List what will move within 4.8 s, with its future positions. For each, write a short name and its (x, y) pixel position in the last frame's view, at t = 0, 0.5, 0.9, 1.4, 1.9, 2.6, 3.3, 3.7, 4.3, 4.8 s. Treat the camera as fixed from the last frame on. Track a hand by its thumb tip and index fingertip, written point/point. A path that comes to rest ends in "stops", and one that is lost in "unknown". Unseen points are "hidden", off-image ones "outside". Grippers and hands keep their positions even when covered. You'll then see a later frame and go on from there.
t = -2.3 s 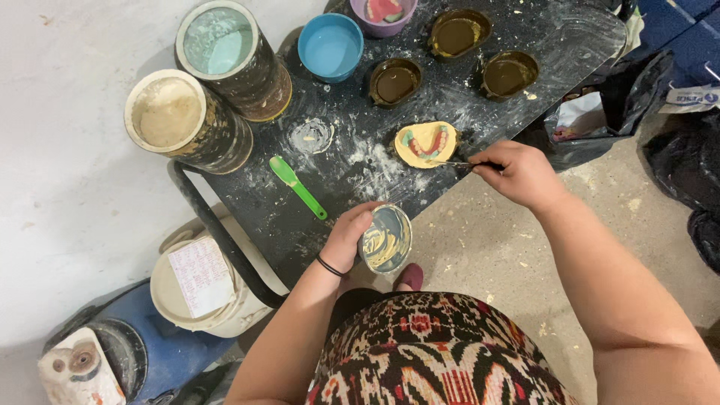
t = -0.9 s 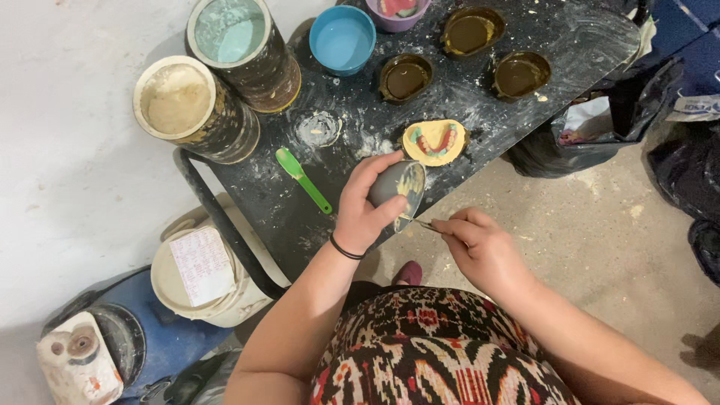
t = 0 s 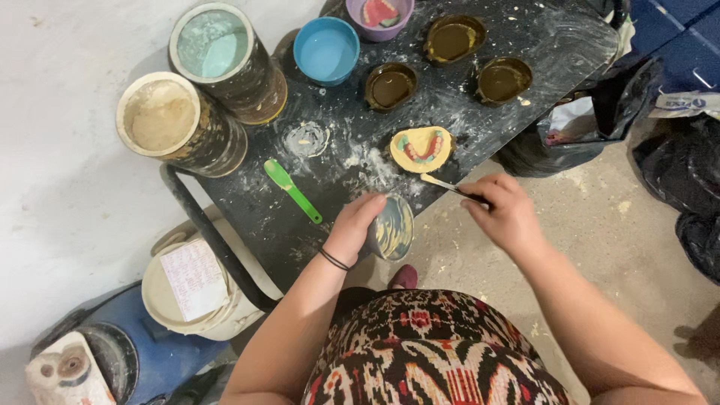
black-handled metal plaster knife: (457, 190) (463, 171) (471, 166) (469, 168) (470, 161) (468, 164) (462, 171) stops
left hand: (386, 194)/(386, 193) (375, 208)/(382, 202) stops
right hand: (464, 202)/(462, 189) (474, 176)/(472, 166) (478, 169)/(475, 162) (480, 173)/(478, 165) (478, 167)/(476, 158) (477, 169)/(475, 159) (472, 177)/(470, 167) (471, 174)/(468, 165) (470, 170)/(467, 160) (468, 171)/(464, 161)

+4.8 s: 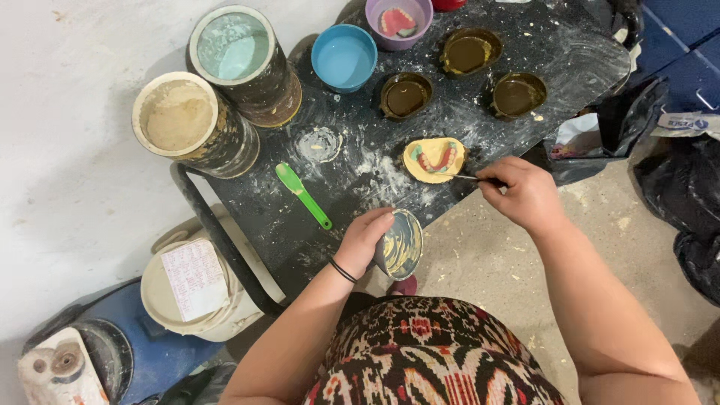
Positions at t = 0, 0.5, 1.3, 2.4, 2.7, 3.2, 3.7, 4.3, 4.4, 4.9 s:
grey mixing bowl with yellow plaster: (398, 244) (399, 244) (399, 243) (399, 242) (396, 242) (397, 243) (398, 243) (398, 243) (397, 243) (380, 207)
black-handled metal plaster knife: (477, 179) (467, 187) (479, 185) (470, 201) (491, 179) (497, 163) (500, 155) (496, 169) (490, 181) (423, 214)
left hand: (393, 216)/(396, 211) (395, 218)/(401, 213) (394, 217)/(400, 212) (388, 215)/(393, 209) (387, 216)/(395, 211) (389, 218)/(397, 213) (389, 216)/(398, 213) (387, 214)/(394, 211) (388, 215)/(396, 211) (352, 188)/(365, 179)
right hand: (483, 184)/(479, 175) (478, 193)/(475, 185) (487, 190)/(487, 181) (478, 212)/(476, 201) (500, 192)/(500, 181) (509, 173)/(507, 162) (512, 163)/(510, 152) (507, 180)/(505, 170) (500, 190)/(495, 181) (437, 219)/(430, 214)

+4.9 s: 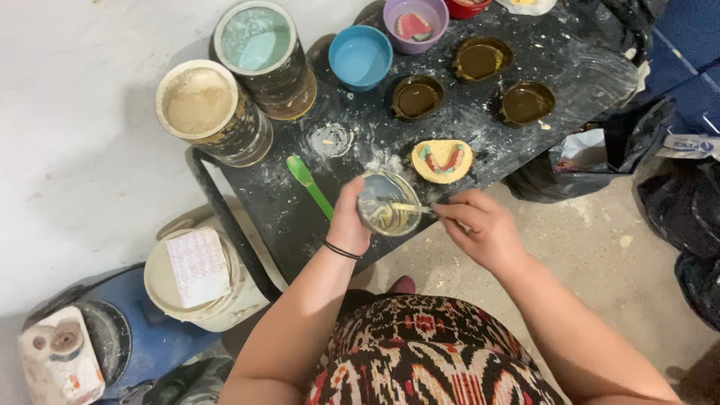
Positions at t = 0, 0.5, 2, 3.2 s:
grey mixing bowl with yellow plaster: (388, 204) (372, 196) (385, 120) hidden
denture set in yellow plaster mould: (442, 160) (442, 160) (490, 141) outside
left hand: (363, 183)/(375, 176) (351, 172)/(362, 158) (489, 172)/(523, 96) outside
right hand: (443, 217)/(437, 211) (437, 213)/(435, 209) (571, 279)/(568, 263) outside

